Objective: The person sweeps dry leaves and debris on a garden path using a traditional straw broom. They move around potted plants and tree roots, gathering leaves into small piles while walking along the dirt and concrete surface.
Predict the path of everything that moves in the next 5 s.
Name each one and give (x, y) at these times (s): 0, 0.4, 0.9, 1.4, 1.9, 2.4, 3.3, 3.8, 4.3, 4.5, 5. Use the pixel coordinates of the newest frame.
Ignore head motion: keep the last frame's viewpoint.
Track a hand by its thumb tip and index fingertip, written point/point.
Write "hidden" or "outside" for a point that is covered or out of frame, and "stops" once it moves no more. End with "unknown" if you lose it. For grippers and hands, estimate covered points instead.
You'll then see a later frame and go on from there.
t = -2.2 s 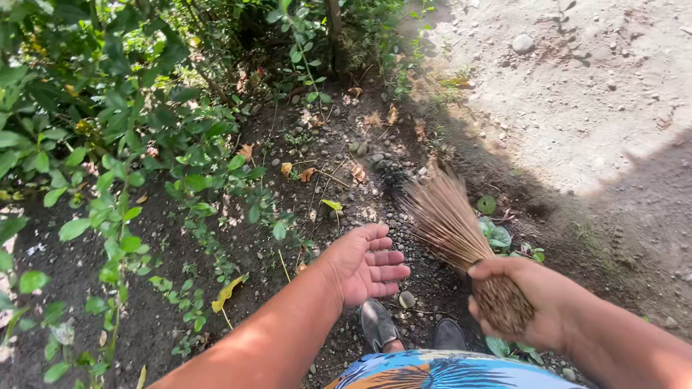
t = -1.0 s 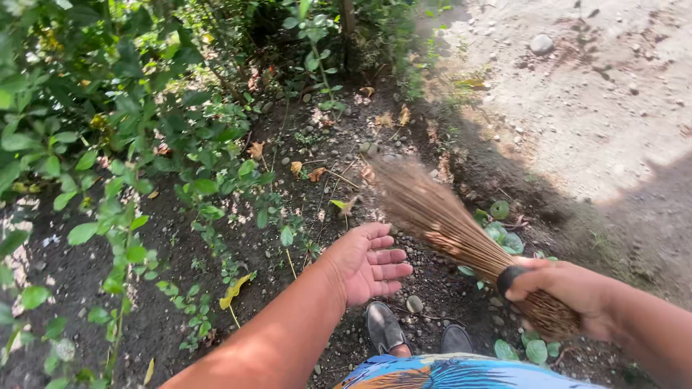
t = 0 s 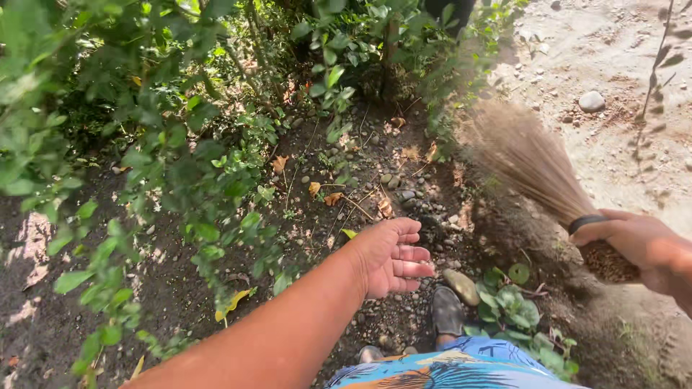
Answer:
straw broom with black band: (549, 186) (593, 121) (575, 149) (526, 149) (484, 153) (482, 141) (441, 171) (448, 180) (400, 229) (410, 183) (422, 103)
left hand: (416, 224)/(419, 236) (448, 166)/(447, 182) (453, 146)/(453, 165) (434, 159)/(435, 177) (409, 175)/(413, 193) (400, 176)/(405, 193) (384, 209)/(393, 223) (372, 217)/(383, 230) (344, 234)/(356, 247) (343, 215)/(356, 230) (337, 154)/(349, 168)
right hand: (571, 236)/(567, 224) (599, 155)/(601, 160) (653, 179)/(640, 178) (576, 163)/(574, 167) (505, 168)/(506, 169) (510, 157)/(505, 152) (470, 174)/(468, 179) (478, 200)/(479, 202) (447, 245)/(441, 242) (439, 205)/(437, 200) (440, 123)/(447, 121)

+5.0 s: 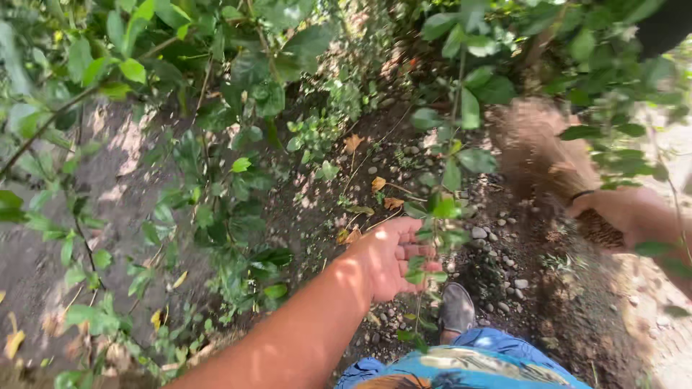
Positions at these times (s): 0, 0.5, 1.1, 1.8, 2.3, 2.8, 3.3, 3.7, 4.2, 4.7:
straw broom with black band: (562, 173) (529, 179) (508, 184) (458, 226) (447, 197) (412, 227) (418, 150) (402, 131) (376, 154) (390, 119)
left hand: (418, 221)/(425, 238) (417, 214)/(427, 226) (392, 215)/(401, 228) (372, 229)/(381, 241) (338, 258)/(352, 266) (344, 253)/(355, 262) (328, 215)/(341, 225) (315, 202)/(330, 211) (317, 223)/(332, 229) (321, 226)/(334, 238)
right hand: (575, 212)/(588, 211) (574, 206)/(577, 209) (571, 194)/(568, 197) (508, 243)/(510, 239) (462, 220)/(473, 230) (458, 249)/(450, 234) (444, 156)/(446, 160) (437, 133)/(440, 133) (402, 144)/(409, 150) (395, 129)/(404, 131)

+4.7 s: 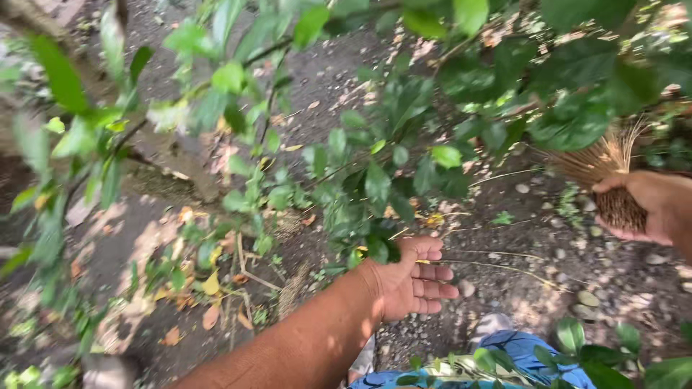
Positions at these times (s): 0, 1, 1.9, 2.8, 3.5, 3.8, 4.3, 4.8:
straw broom with black band: (605, 173) (522, 267) (375, 309) (313, 375) (226, 334) (220, 342) (203, 260) (185, 253)
left hand: (437, 241)/(438, 256) (402, 286)/(400, 297) (310, 314)/(314, 322) outside (224, 339)/(230, 342) (218, 368)/(223, 373) (197, 250)/(200, 258) (173, 234)/(177, 244)
right hand: (599, 189)/(608, 198) (546, 290)/(539, 298) (384, 340)/(391, 336) outside outside outside (291, 353)/(307, 355) (256, 291)/(274, 296)

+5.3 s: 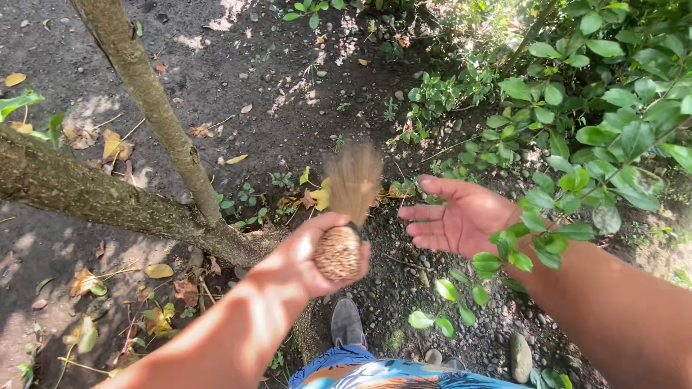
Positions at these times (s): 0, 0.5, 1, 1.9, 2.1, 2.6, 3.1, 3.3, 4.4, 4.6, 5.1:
straw broom with black band: (347, 211) (301, 185) (416, 174) (406, 128) (362, 96) (472, 77) (381, 64) (432, 77) (369, 101) (315, 77) (334, 106)
left hand: (345, 217)/(353, 230) (318, 190)/(320, 200) (397, 160)/(409, 177) (393, 116)/(397, 127) (378, 101)/(381, 112) (461, 64)/(464, 78) (394, 68)/(404, 77) (420, 66)/(425, 80) (348, 75)/(355, 87) (313, 60)/(320, 67) (312, 86)/(325, 102)
right hand: (428, 182)/(417, 190) (474, 175)/(475, 187) (499, 135)/(490, 158) (536, 115)/(522, 137) (521, 106)/(511, 128) (540, 104)/(510, 126) (524, 104)/(506, 124) (513, 98)/(499, 129) (503, 90)/(493, 117) (499, 94)/(488, 116) (464, 94)/(454, 100)

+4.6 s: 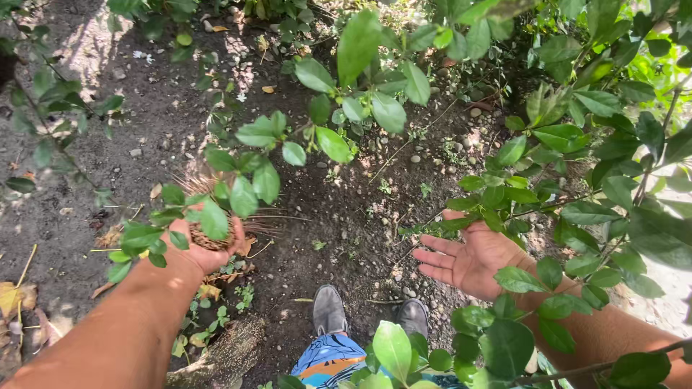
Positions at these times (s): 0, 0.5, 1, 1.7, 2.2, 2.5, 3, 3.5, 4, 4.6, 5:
straw broom with black band: (216, 219) (255, 271) (202, 283) (249, 352) outside outside outside outside outside outside outside
left hand: (205, 201)/(217, 203) (215, 261)/(240, 271) (187, 296)/(208, 299) (209, 371)/(239, 370) outside outside outside outside outside outside outside
right hand: (449, 210)/(441, 215) (406, 208)/(396, 208) (372, 219)/(372, 222) (386, 235)/(382, 231) (359, 298)/(362, 284) (343, 371)/(346, 368) outside outside outside outside outside

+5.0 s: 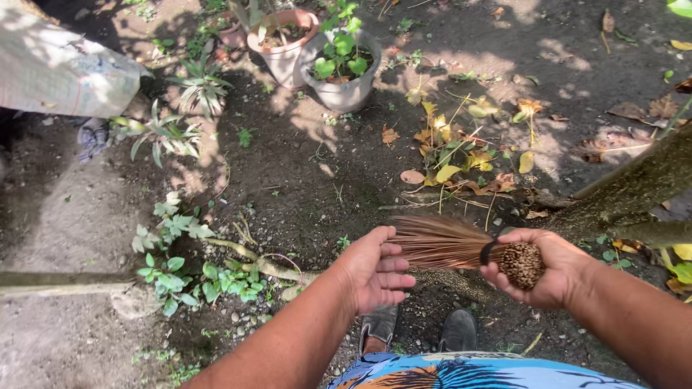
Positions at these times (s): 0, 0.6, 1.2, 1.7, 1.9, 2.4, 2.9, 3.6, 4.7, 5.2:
straw broom with black band: (470, 250) (501, 235) (468, 230) (465, 169) (398, 186) (493, 137) (402, 157) (444, 115) (507, 69) (416, 74)
left hand: (392, 230)/(401, 250) (410, 221)/(417, 240) (398, 211)/(408, 230) (368, 167)/(379, 188) (357, 152)/(368, 173) (338, 153)/(349, 175) (341, 126)/(351, 149) (402, 100)/(406, 127) (392, 91)/(397, 114) (397, 72)/(401, 99)
right hand: (499, 239)/(488, 255) (540, 223)/(526, 240) (499, 220)/(485, 238) (457, 188)/(454, 196) (422, 181)/(413, 198) (468, 158)/(474, 162) (430, 143)/(419, 160) (465, 117)/(455, 128) (500, 72)/(495, 84) (438, 66)/(427, 83)

